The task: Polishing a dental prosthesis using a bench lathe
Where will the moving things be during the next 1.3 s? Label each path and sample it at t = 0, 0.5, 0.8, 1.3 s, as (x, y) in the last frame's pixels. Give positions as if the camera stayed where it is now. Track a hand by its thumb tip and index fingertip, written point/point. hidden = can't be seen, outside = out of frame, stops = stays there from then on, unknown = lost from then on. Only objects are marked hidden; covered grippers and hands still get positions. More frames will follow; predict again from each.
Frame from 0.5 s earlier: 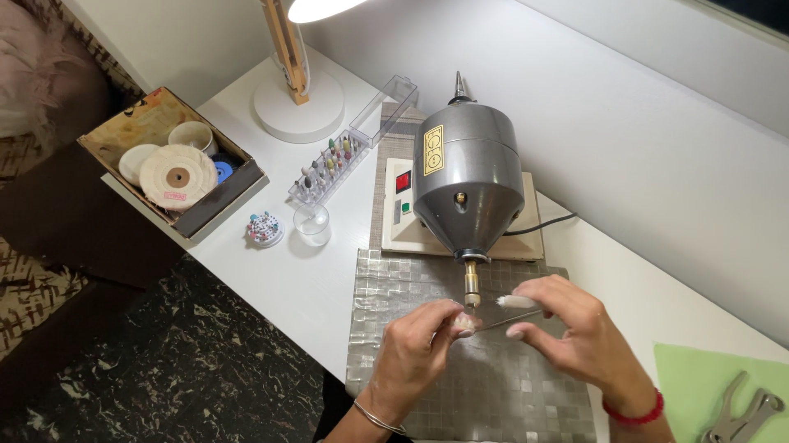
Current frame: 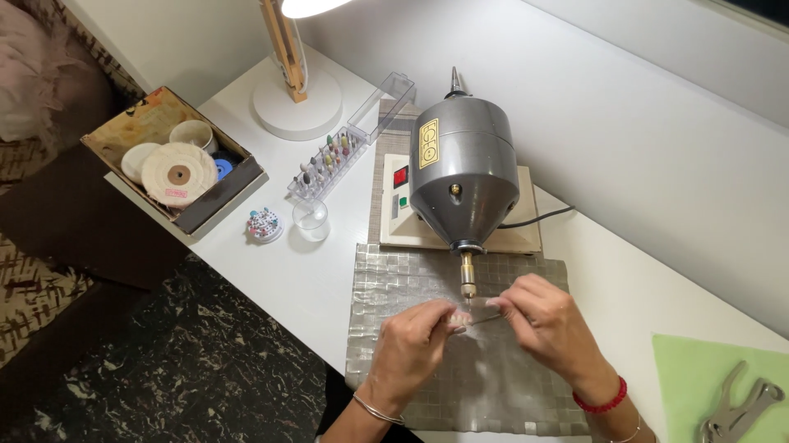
thin metal dental tool: (496, 317) (525, 308) (494, 317) hidden
left hand: (460, 321)/(455, 313) (472, 320)/(443, 276) (453, 320)/(438, 276) (453, 329)/(445, 288)
right hand: (494, 303)/(498, 308) (472, 326)/(491, 342) (491, 296)/(504, 311) (481, 316)/(489, 330)

